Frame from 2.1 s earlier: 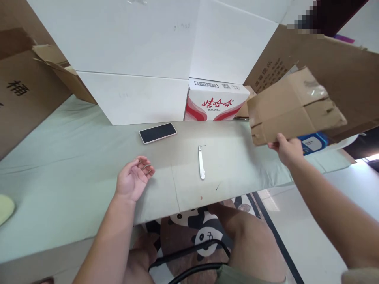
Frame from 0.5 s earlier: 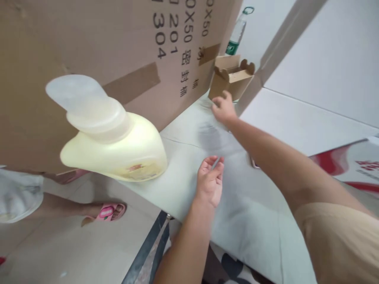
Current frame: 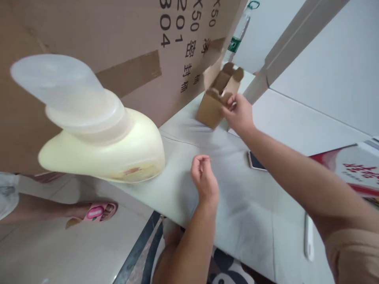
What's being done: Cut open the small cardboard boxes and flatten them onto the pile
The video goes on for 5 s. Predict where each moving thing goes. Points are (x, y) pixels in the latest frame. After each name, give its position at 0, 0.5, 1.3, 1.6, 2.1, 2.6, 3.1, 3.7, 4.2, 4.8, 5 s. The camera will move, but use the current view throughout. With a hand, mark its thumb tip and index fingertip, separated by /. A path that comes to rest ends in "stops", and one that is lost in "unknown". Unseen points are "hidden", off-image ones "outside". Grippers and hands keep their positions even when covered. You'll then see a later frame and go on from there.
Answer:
small cardboard box with torn patch: (219, 96) (296, 235) (336, 250) (305, 219) (327, 222) (301, 186) (300, 188) (304, 186) (362, 234) (349, 222) (342, 213)
white utility knife: (309, 235) (309, 235) (309, 235) (309, 235) (309, 235) (315, 225) (329, 242) (330, 228) (346, 238) (374, 256) (374, 256)
left hand: (208, 158)/(208, 160) (249, 171)/(256, 171) (296, 200)/(301, 197) (263, 174)/(264, 170) (306, 225)/(280, 204) (286, 192)/(270, 183) (284, 191)/(272, 181) (281, 184)/(280, 183) outside/(351, 222) (354, 260)/(331, 208) (337, 233)/(316, 197)
right hand: (224, 109)/(227, 104) outside outside/(358, 262) (358, 277)/(311, 234) (367, 281)/(343, 239) (327, 245)/(313, 239) (342, 258)/(319, 243) (337, 244)/(321, 228) (366, 277)/(345, 233) (348, 270)/(333, 229) (340, 267)/(328, 231)

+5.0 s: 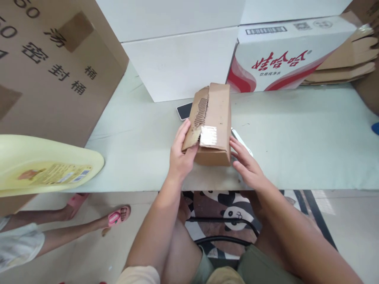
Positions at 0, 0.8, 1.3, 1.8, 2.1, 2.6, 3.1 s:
small cardboard box with torn patch: (210, 124) (211, 125) (217, 127) (218, 127) (213, 121) (208, 113) (216, 115)
white utility knife: (241, 141) (241, 141) (251, 136) (237, 150) (236, 143) (232, 156) (239, 161)
left hand: (198, 141)/(193, 122) (196, 145)/(197, 128) (195, 150)/(199, 130) (195, 149)/(198, 129) (191, 145)/(192, 129) (192, 143)/(195, 132) (209, 149)/(211, 139)
right hand: (233, 162)/(227, 141) (232, 158)/(224, 149) (261, 141)/(257, 138) (239, 153)/(241, 147) (240, 153)/(240, 140) (240, 166)/(230, 154) (244, 172)/(227, 158)

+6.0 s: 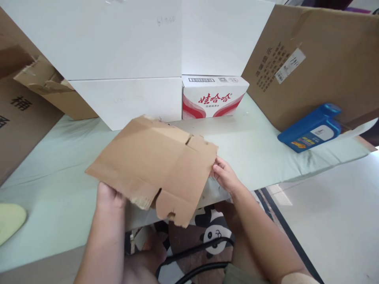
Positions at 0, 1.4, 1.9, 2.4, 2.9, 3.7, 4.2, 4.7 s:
small cardboard box with torn patch: (155, 167) (267, 99) (259, 99) (259, 99) (256, 89) (247, 104) stops
small brown cardboard box: (58, 91) (58, 91) (58, 91) (58, 91) (58, 91) (58, 91) (58, 91) (61, 100)
left hand: (113, 162)/(119, 157) (158, 164)/(158, 165) (154, 167)/(155, 168) (160, 167)/(161, 170) (149, 158)/(154, 160) unknown
right hand: (210, 166)/(205, 162) (266, 123)/(267, 119) (229, 155)/(227, 150) (253, 129)/(254, 126) (246, 100)/(245, 101) unknown

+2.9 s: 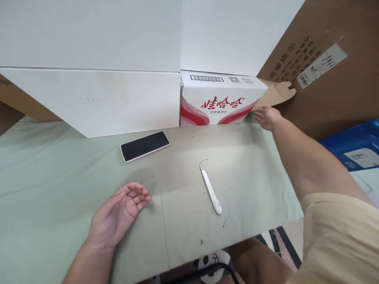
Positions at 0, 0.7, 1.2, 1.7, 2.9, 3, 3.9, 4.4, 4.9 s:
small cardboard box with torn patch: (274, 94) (263, 112) stops
small brown cardboard box: (27, 99) (27, 99) (27, 99) (15, 97) (124, 233) (131, 224) (127, 192) (128, 202) (91, 188)
white utility knife: (211, 190) (211, 190) (211, 190) (211, 190) (211, 190) (211, 190) (211, 190) (211, 190) (202, 197)

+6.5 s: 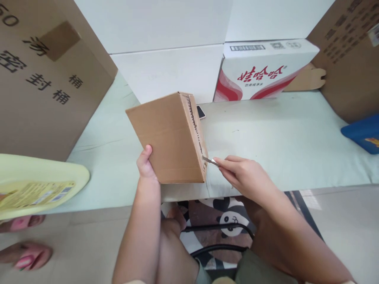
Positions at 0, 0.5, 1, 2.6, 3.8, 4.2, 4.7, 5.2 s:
small brown cardboard box: (168, 139) (156, 130) (193, 134) (204, 130) (190, 160) (184, 148) (377, 119) (301, 78)
white utility knife: (214, 163) (220, 157) hidden hidden hidden hidden (229, 150) (229, 150)
left hand: (149, 144)/(158, 139) (136, 142)/(147, 136) unknown
right hand: (222, 166)/(213, 163) (227, 161)/(216, 156) (218, 166)/(214, 141) (220, 163)/(221, 142) (240, 144)/(234, 147) (240, 152)/(232, 152) (371, 157)/outside unknown

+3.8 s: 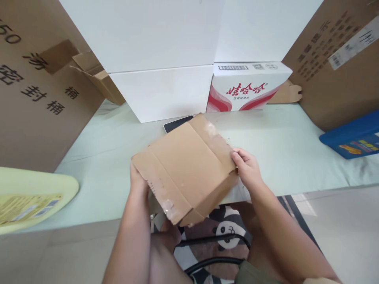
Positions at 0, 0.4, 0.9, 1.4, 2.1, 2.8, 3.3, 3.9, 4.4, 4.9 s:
small brown cardboard box: (185, 169) (179, 157) (343, 130) (283, 93) stops
small brown cardboard box: (99, 79) (99, 79) (99, 79) (99, 79) (99, 79) (99, 79) (99, 79) (99, 79) (92, 83) (70, 114)
right hand: (230, 153)/(226, 155) (231, 160)/(224, 160) (343, 163)/(351, 165) unknown

